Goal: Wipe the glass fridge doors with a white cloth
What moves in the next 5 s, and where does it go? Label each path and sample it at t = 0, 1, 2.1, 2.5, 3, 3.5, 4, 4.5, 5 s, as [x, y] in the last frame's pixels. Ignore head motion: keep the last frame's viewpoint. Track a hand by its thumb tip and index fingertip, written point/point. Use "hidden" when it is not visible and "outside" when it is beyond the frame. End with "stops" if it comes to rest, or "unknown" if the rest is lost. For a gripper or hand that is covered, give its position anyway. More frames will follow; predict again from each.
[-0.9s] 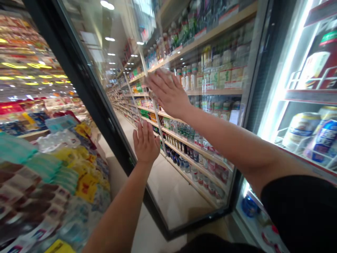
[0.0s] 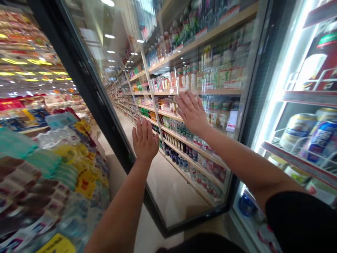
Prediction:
white cloth: [188, 105] [194, 140] [232, 132] [224, 136] [204, 133] [191, 131] [169, 131] [149, 124] [175, 156]
left hand: [158, 135]/[149, 121] [158, 135]/[149, 121] [158, 135]/[149, 121] [158, 135]/[149, 121] [158, 135]/[149, 121] [156, 150]/[150, 139] stops
right hand: [179, 118]/[174, 105] [193, 144]/[186, 137] [224, 134]/[231, 124] [215, 136]/[222, 125] [196, 141]/[195, 129] [183, 142]/[179, 130] [166, 139]/[158, 128] [150, 130]/[137, 121] [175, 160]/[165, 155]

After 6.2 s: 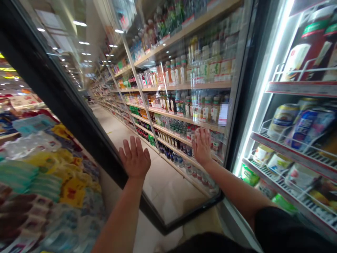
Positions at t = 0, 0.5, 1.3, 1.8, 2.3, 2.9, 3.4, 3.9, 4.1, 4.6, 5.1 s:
white cloth: [201, 139] [212, 143] [210, 119] [191, 118] [185, 110] [176, 97] [167, 79] [171, 77] [165, 104] [187, 115] [207, 108]
right hand: [192, 144]/[193, 132] [208, 139]/[213, 132] [202, 123]/[206, 111] [183, 127]/[182, 113] [179, 114]/[177, 98] [170, 108]/[163, 92] [159, 97]/[151, 75] [161, 94]/[153, 74] [164, 113]/[150, 99] [184, 123]/[175, 113] [199, 118]/[197, 104]

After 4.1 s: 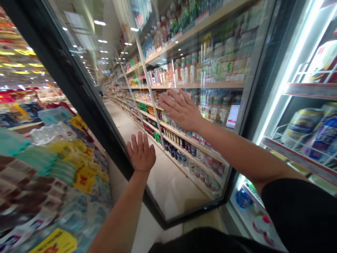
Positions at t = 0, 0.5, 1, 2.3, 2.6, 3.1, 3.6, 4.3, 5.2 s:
white cloth: [173, 102] [194, 114] [216, 109] [231, 130] [219, 131] [198, 131] [179, 134] [177, 100] [150, 108]
right hand: [172, 111]/[159, 97] [190, 123]/[182, 112] [206, 118]/[206, 104] [227, 125]/[234, 117] [213, 131]/[218, 119] [191, 136]/[190, 123] [176, 139]/[168, 128] [168, 115]/[161, 97] [148, 118]/[133, 105]

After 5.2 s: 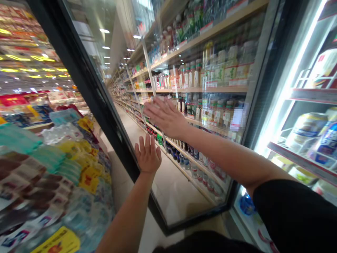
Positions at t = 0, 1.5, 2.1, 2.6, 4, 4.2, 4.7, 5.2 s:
white cloth: [158, 110] [204, 118] [223, 119] [231, 131] [202, 135] [198, 123] [187, 111] [174, 111]
right hand: [157, 119]/[143, 107] [198, 126]/[194, 113] [213, 123]/[218, 110] [224, 129]/[231, 120] [196, 137]/[196, 124] [190, 132]/[189, 118] [177, 124]/[175, 108] [168, 121]/[160, 105]

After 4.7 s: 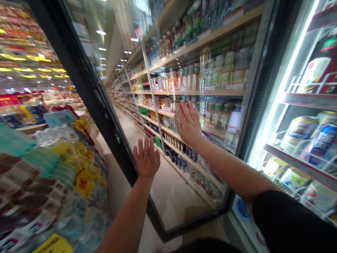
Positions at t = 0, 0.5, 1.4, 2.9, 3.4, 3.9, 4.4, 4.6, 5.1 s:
white cloth: [186, 114] [174, 114] [167, 116] [219, 122] [225, 133] [231, 134] [197, 125] [177, 140] [182, 129]
right hand: [177, 126]/[175, 110] [168, 123]/[160, 107] [164, 123]/[153, 108] [209, 127]/[213, 114] [218, 131]/[224, 119] [225, 129]/[233, 120] [189, 130]/[186, 117] [176, 147]/[165, 140] [174, 137]/[170, 123]

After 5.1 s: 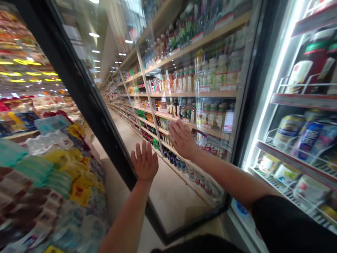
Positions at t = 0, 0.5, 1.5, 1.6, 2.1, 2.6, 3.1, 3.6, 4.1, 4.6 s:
white cloth: [179, 132] [162, 141] [138, 126] [141, 129] [150, 134] [160, 134] [161, 136] [159, 133] [157, 127] [162, 124]
black-framed glass fridge door: [173, 112] [165, 110] [168, 110] stops
left hand: [155, 154]/[148, 143] [164, 154]/[164, 144] [149, 137]/[146, 123] [152, 138]/[148, 124] [156, 141]/[157, 128] [162, 138]/[166, 126] [161, 139]/[168, 128] [160, 138]/[166, 127] [157, 134]/[163, 123] [162, 130]/[170, 119]
right hand: [171, 140]/[167, 126] [164, 151]/[163, 132] [178, 141]/[175, 131] [178, 140]/[175, 131] [179, 138]/[177, 127] [180, 138]/[177, 127] [180, 138]/[177, 127] [179, 138]/[177, 127] [190, 130]/[193, 118] [190, 130]/[192, 118]

